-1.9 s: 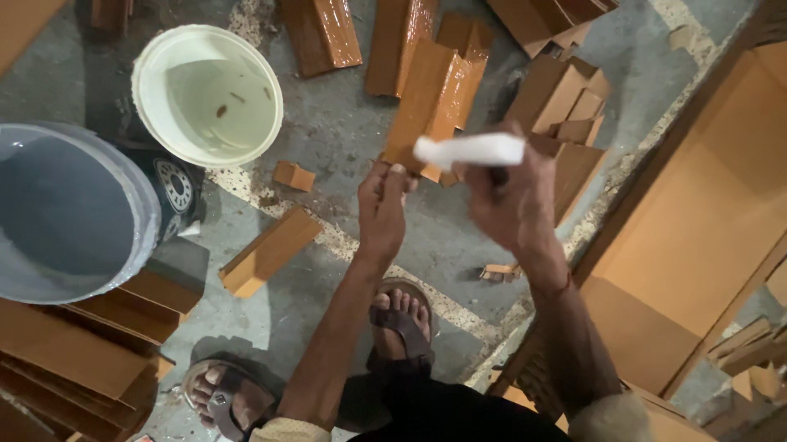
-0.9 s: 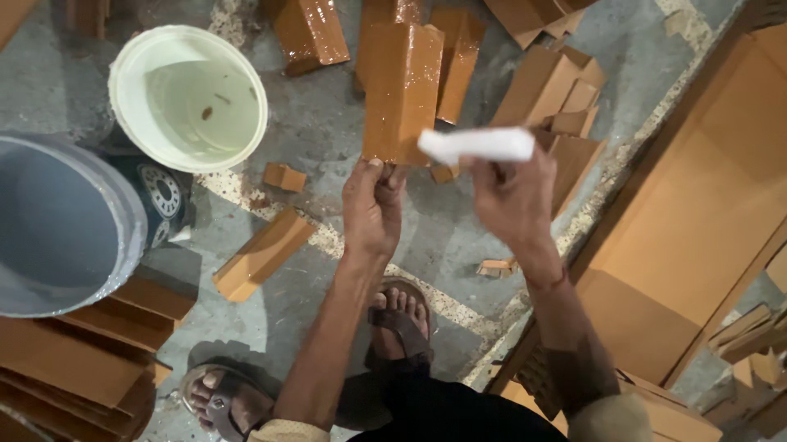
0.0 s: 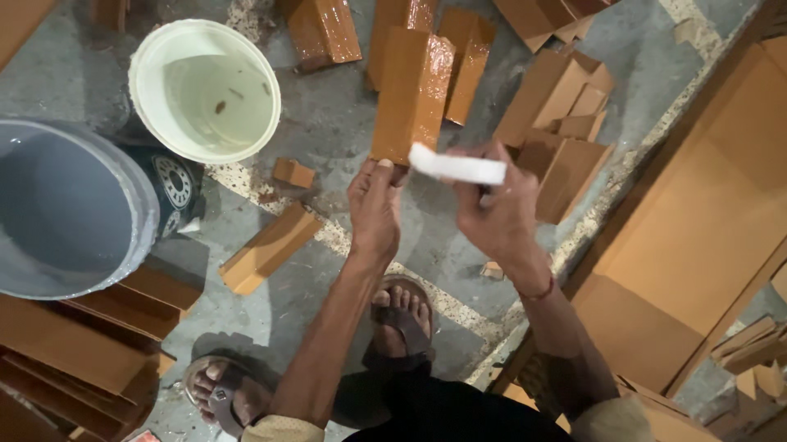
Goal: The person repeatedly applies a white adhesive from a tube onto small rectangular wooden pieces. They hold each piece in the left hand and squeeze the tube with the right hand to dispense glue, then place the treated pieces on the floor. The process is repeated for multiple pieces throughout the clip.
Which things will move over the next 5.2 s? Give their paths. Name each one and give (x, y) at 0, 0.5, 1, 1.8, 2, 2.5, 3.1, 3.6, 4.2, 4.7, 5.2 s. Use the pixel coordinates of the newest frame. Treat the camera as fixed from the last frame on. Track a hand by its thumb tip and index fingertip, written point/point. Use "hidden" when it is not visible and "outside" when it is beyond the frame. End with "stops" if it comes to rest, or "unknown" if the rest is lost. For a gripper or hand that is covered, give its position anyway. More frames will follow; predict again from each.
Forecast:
white foam strip: (457, 167) (435, 188) (567, 154) (566, 123) (369, 140) outside outside (216, 153) (425, 228) (484, 160) (454, 232)
brown angled cardboard piece: (412, 97) (397, 100) (342, 122) stops
brown angled cardboard piece: (571, 180) (571, 180) (571, 180) (506, 174) (446, 235) (391, 202) (308, 225) (325, 222) (348, 227) (362, 233) (361, 230)
left hand: (385, 164)/(396, 154) (373, 166)/(383, 172) (361, 191)/(351, 174) (503, 209)/(488, 181) (459, 212)/(452, 176) (424, 232)/(420, 194) (378, 222)/(342, 179) (327, 202)/(324, 184) (359, 180)/(375, 186) (373, 190)/(387, 199) (367, 187)/(381, 194)
right hand: (457, 168)/(456, 165) (442, 182)/(441, 178) (555, 157)/(567, 148) (550, 130)/(570, 115) (358, 156)/(357, 118) outside outside (234, 125)/(257, 160) (423, 233)/(426, 213) (464, 164)/(482, 150) (453, 234)/(439, 226)

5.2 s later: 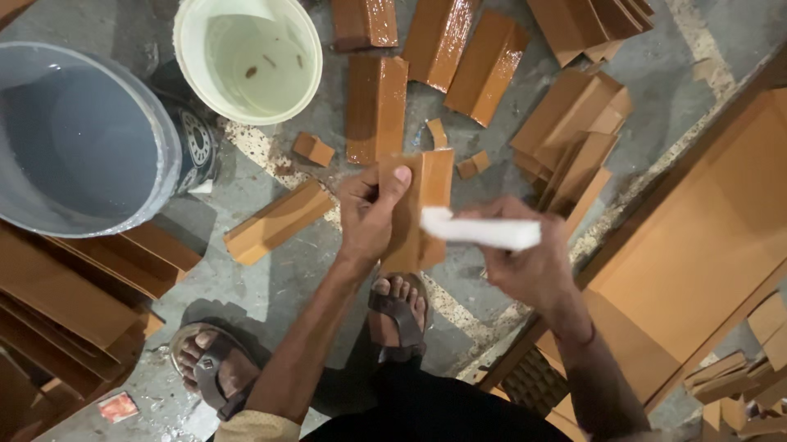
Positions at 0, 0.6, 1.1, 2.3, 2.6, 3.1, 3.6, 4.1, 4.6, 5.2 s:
white foam strip: (481, 230) (521, 154) (531, 228) (466, 218) (537, 237) (542, 165) (534, 210) (476, 224) (555, 191) (475, 221)
brown angled cardboard piece: (414, 209) (417, 208) (405, 194) (393, 186) (406, 153) (434, 148) (428, 149) (444, 155) (456, 149) (448, 143)
left hand: (401, 172)/(412, 181) (402, 168)/(412, 178) (383, 161)/(398, 164) (368, 152)/(383, 150) (353, 134)/(346, 124) (407, 210)/(417, 179) (404, 214)/(411, 191) (412, 220)/(417, 213) (408, 202)/(420, 175) (408, 201)/(417, 192)
right hand: (479, 231)/(467, 222) (521, 151)/(519, 140) (520, 231)/(513, 219) (474, 226)/(454, 199) (521, 236)/(514, 220) (526, 159)/(547, 149) (512, 215)/(527, 198) (467, 222)/(472, 210) (530, 189)/(546, 171) (470, 223)/(475, 218)

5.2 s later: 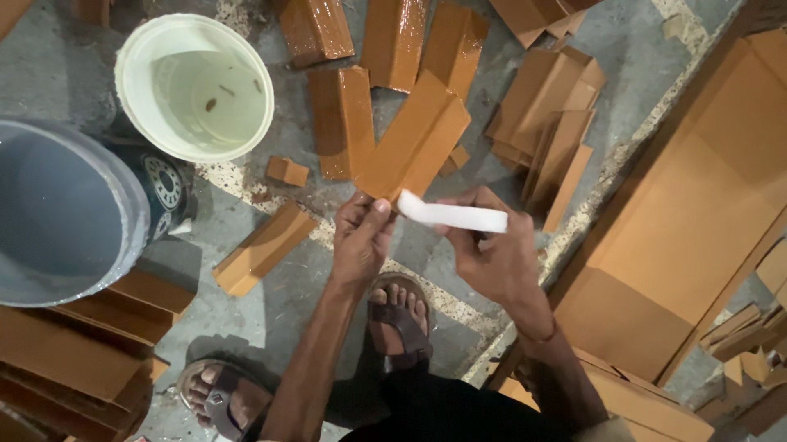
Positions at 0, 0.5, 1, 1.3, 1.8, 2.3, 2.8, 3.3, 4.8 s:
white foam strip: (451, 215) (453, 204) (494, 168) (537, 157) (446, 226) (497, 166) (420, 149) (436, 162) (446, 219)
brown angled cardboard piece: (413, 140) (403, 138) (407, 141) (414, 140) (403, 143) (417, 156) (422, 195) (430, 203) (402, 136)
left hand: (383, 205)/(391, 194) (378, 200)/(381, 202) (369, 201)/(371, 216) (372, 202)/(378, 207) (382, 195)/(395, 189) (405, 207)/(408, 208) (413, 221)/(418, 196) (415, 220)/(413, 207) (380, 196)/(396, 196)
right hand: (446, 218)/(451, 212) (453, 209)/(452, 191) (476, 182)/(483, 166) (515, 167)/(530, 148) (439, 228)/(445, 217) (473, 181)/(485, 158) (410, 173)/(420, 158) (433, 188)/(434, 164) (443, 219)/(443, 206)

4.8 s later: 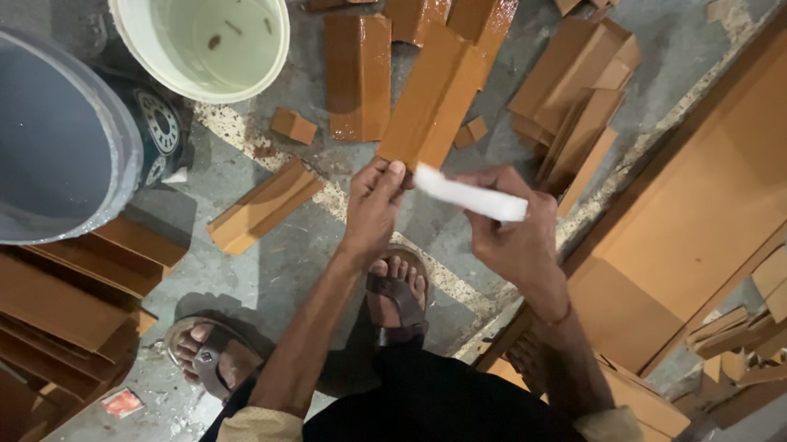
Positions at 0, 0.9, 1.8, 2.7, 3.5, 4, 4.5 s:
white foam strip: (470, 196) (461, 201) (471, 219) (663, 200) (635, 204) (569, 98) outside
brown angled cardboard piece: (433, 101) (439, 96) (433, 110) (448, 178) stops
brown angled cardboard piece: (585, 169) (585, 169) (585, 169) (585, 169) (579, 170) (473, 156) (392, 164)
left hand: (398, 166)/(414, 167) (400, 164)/(417, 166) (395, 163)/(405, 162) (447, 186)/(442, 162) (545, 198)/(539, 187) (409, 149)/(430, 151) (312, 141)/(359, 137)
right hand: (466, 196)/(469, 182) (472, 199)/(464, 180) (468, 203)/(467, 187) (666, 208)/(655, 200) (642, 221)/(635, 204) (579, 117)/(578, 98) outside

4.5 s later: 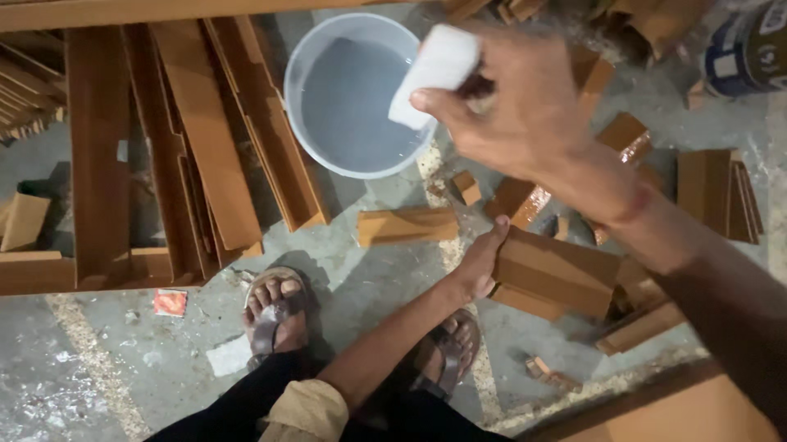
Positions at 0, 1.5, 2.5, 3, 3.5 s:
white foam strip: (434, 76) (653, 269) (706, 318) (681, 298) (645, 308)
brown angled cardboard piece: (553, 275) (523, 246) (556, 282) (554, 284) (549, 279)
left hand: (499, 220)/(527, 239) (516, 200)/(531, 221) (548, 241)/(560, 259) (558, 244)/(555, 264) (548, 240)/(555, 258)
right hand: (416, 95)/(423, 68) (660, 280)/(660, 269) (690, 318)/(705, 309) (665, 293)/(680, 287) (638, 305)/(647, 295)

